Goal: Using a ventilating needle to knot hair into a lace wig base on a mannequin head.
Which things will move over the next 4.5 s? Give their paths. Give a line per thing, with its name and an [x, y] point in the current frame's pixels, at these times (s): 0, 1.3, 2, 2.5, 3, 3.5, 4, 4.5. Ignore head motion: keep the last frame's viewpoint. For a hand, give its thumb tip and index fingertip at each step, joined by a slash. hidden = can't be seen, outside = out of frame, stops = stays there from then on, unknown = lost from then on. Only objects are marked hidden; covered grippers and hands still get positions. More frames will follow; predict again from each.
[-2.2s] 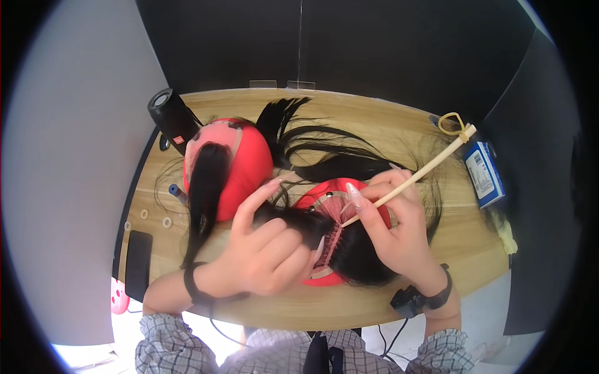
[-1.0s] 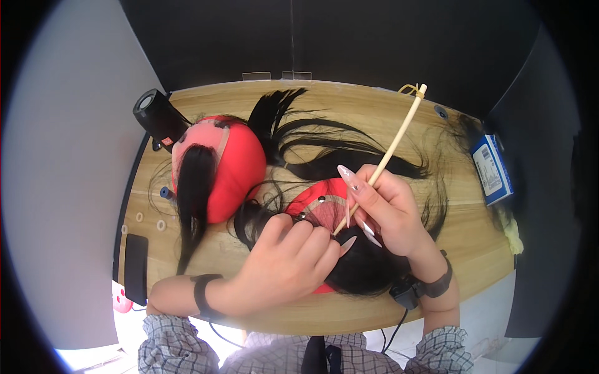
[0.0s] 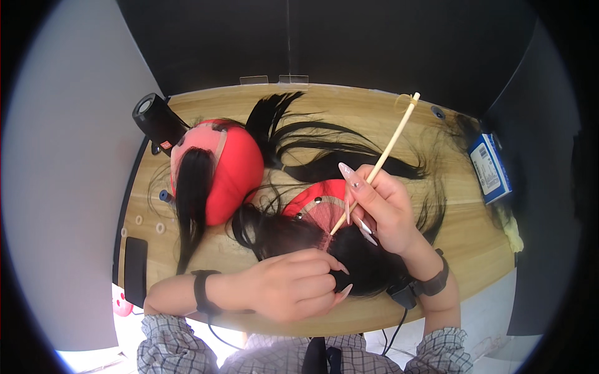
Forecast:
wooden ventilating needle with rubber band: [379, 165] [409, 185] [408, 180] [395, 175] [398, 177] [400, 187] [398, 181] [392, 176]
left hand: [341, 283]/[321, 288] [335, 285]/[322, 292] [335, 286]/[321, 292] [321, 286]/[310, 292] [323, 311]/[313, 312] [322, 313]/[311, 314] [327, 312]/[314, 313] [321, 312]/[310, 311]
right hand: [354, 178]/[348, 197] [355, 207]/[351, 214] [370, 202]/[356, 208] [370, 186]/[357, 207] [374, 186]/[362, 211] [368, 202]/[357, 225] [373, 194]/[362, 217] [359, 204]/[366, 208]

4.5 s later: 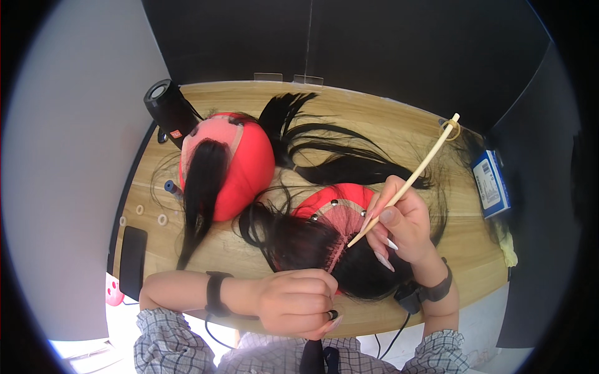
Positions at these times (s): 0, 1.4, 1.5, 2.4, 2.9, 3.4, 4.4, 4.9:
wooden ventilating needle with rubber band: [408, 184] [434, 192] [437, 192] [436, 184] [467, 207] [474, 192] [428, 219] [397, 232]
thin bunch of black hair strands: [332, 314] [336, 310] [334, 310] hidden hidden [259, 220] [361, 186] [355, 192]
left hand: [331, 313]/[319, 313] [335, 308]/[327, 308] [333, 308]/[322, 309] [329, 265]/[320, 277] [283, 243]/[273, 249] [225, 142]/[231, 191] [357, 182]/[333, 223] [357, 182]/[335, 222]
right hand: [374, 209]/[380, 213] [383, 213]/[391, 209] [386, 212]/[395, 208] [400, 185]/[400, 195] [407, 201]/[412, 203] [416, 185]/[416, 187] [384, 222]/[386, 203] [344, 228]/[356, 213]

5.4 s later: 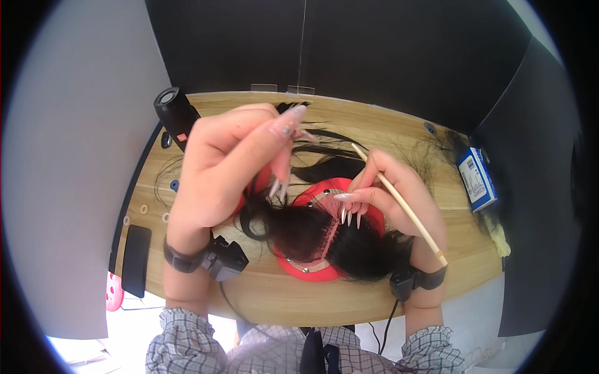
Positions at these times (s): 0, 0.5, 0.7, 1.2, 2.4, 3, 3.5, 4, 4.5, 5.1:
wooden ventilating needle with rubber band: [401, 202] [440, 174] [466, 169] [476, 170] [418, 213] [484, 185] [355, 227] [427, 158] [396, 148] [380, 212]
thin bunch of black hair strands: [292, 133] hidden hidden hidden hidden hidden [305, 159] [260, 111] hidden hidden
left hand: [289, 126]/[285, 171] [348, 209]/[320, 233] [351, 190]/[329, 218] [358, 174]/[338, 207] [318, 166]/[297, 201] [346, 179]/[333, 210] [287, 123]/[299, 159] [246, 102]/[278, 97] [279, 109]/[292, 143] [329, 157]/[323, 193]
right hand: [351, 193]/[366, 189] [393, 150]/[404, 153] [428, 134]/[433, 141] [457, 122]/[456, 127] [368, 187]/[367, 188] [465, 120]/[455, 123] [320, 215]/[326, 205] [398, 120]/[395, 134] [394, 142]/[395, 143] [350, 187]/[346, 155]

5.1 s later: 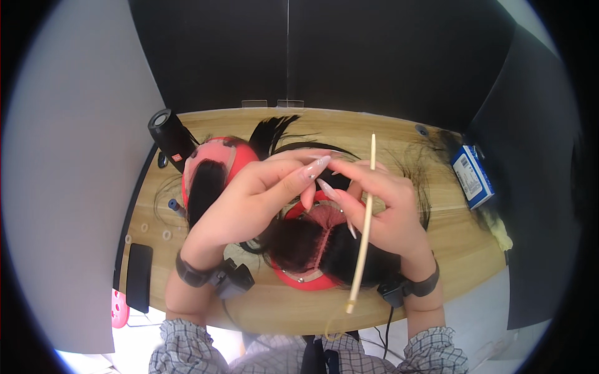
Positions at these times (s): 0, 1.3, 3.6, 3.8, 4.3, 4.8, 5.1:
wooden ventilating needle with rubber band: [367, 221] [399, 187] [433, 179] [400, 208] [403, 226] [401, 220] [400, 220]
left hand: [312, 171]/[310, 206] [265, 136]/[275, 176] [339, 294]/[324, 290] [339, 293]/[326, 290] [334, 287]/[317, 278] [335, 281]/[312, 279] [331, 280]/[310, 279]
right hand: [336, 198]/[330, 167] [376, 154]/[378, 125] [442, 147]/[387, 146] [371, 198]/[350, 202] [363, 207]/[348, 210] [401, 203]/[374, 198] [387, 205]/[361, 215]

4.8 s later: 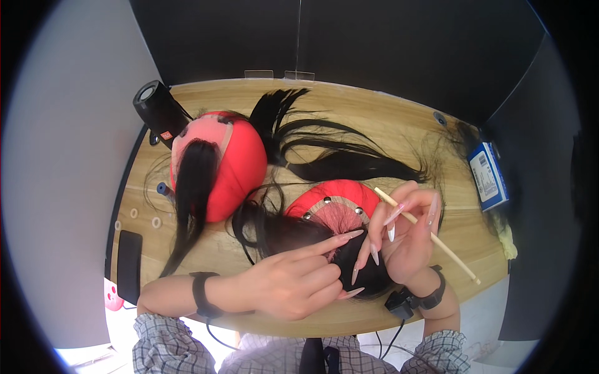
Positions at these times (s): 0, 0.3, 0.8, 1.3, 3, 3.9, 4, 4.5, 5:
wooden ventilating needle with rubber band: [428, 233] [426, 233] [423, 195] [420, 189] [421, 199] [416, 198] [417, 198] [411, 208] [424, 196]
right hand: [430, 212]/[399, 202] [415, 213]/[381, 220] [368, 217]/[359, 224] [368, 215]/[358, 218] [362, 221]/[356, 232] [367, 213]/[354, 225] [367, 212]/[353, 222] [361, 207]/[349, 200] [384, 208]/[369, 207]

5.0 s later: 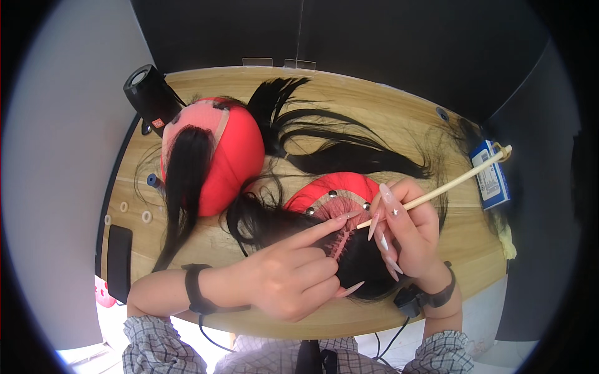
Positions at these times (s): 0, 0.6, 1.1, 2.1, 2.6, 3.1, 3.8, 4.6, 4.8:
wooden ventilating needle with rubber band: [437, 192] [435, 198] [440, 208] [443, 218] [440, 205] [435, 197] [423, 182] [417, 178] [416, 177]
left hand: [337, 286]/[312, 284] [339, 282]/[310, 283] [339, 284]/[310, 284] [340, 283]/[309, 285] [338, 283]/[310, 284] [337, 283]/[309, 284] [334, 283]/[310, 283] [329, 250]/[323, 247] [325, 256]/[318, 254]
right hand: [395, 203]/[379, 202] [368, 217]/[364, 221] [364, 224]/[368, 231] [362, 230]/[365, 232] [362, 225]/[365, 231] [362, 221]/[364, 227] [382, 202]/[367, 213] [374, 200]/[363, 219] [374, 197]/[365, 218]

